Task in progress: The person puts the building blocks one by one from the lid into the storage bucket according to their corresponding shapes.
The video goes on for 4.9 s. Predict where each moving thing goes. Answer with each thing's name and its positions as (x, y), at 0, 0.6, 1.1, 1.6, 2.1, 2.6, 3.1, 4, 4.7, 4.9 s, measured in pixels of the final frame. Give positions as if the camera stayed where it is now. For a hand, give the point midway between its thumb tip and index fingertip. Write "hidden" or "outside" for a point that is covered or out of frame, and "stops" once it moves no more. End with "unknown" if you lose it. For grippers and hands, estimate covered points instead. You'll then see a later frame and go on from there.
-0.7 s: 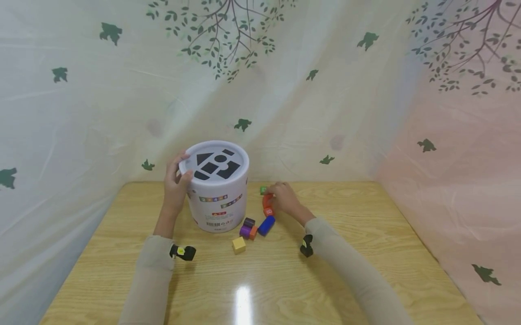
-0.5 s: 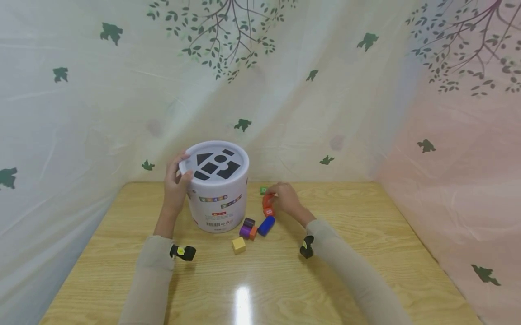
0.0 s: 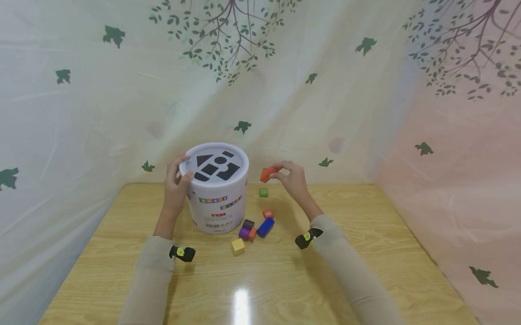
orange triangular block: (268, 173) (244, 146) (217, 149) (203, 153) (202, 155) (202, 158) (203, 166) hidden hidden hidden
right hand: (271, 171) (249, 144) (222, 144) (206, 147) (207, 151) (209, 153) (210, 154) (212, 146) (244, 151) (252, 164)

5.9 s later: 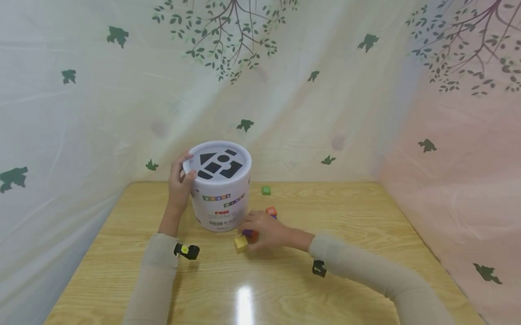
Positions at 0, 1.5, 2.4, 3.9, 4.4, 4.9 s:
yellow cube block: (241, 243) (241, 234) (262, 193) (222, 159) (215, 162) (213, 162)
right hand: (243, 240) (242, 233) (263, 195) (225, 159) (217, 161) (215, 162)

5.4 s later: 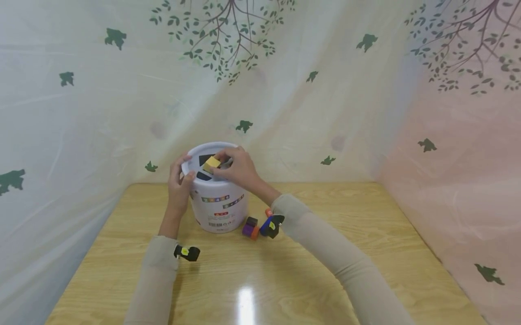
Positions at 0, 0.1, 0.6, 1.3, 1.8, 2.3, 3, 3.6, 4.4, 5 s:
right hand: (215, 165) (215, 165) (215, 167) (214, 166) (216, 162) (234, 152) (264, 165) (269, 185) (266, 191) (268, 195)

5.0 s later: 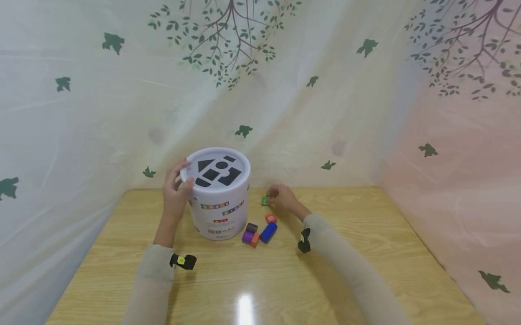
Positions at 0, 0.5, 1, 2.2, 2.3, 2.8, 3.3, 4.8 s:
small green block: (265, 200) (265, 205) (265, 191) (242, 157) (241, 157) (233, 156) (230, 154) hidden
right hand: (267, 201) (268, 203) (267, 190) (245, 155) (244, 156) (236, 155) stops

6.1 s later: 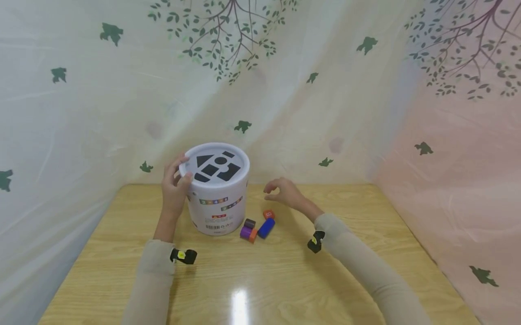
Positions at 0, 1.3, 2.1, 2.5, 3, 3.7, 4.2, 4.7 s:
small orange printed block: (269, 214) (267, 212) (265, 210) (265, 210) (265, 208) (266, 207) (264, 191) (261, 166)
right hand: (266, 195) (268, 210) (266, 210) (266, 209) (268, 208) (268, 205) (266, 188) (264, 164)

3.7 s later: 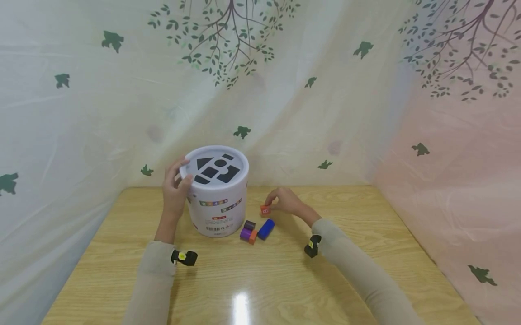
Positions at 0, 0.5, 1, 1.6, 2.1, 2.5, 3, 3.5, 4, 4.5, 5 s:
small orange printed block: (265, 209) (263, 193) (259, 168) (254, 155) (242, 152) (237, 153) (232, 153) (231, 152) (227, 151) (225, 151) hidden
right hand: (268, 207) (266, 191) (263, 166) (258, 153) (246, 150) (240, 152) (235, 153) (234, 153) (231, 152) stops

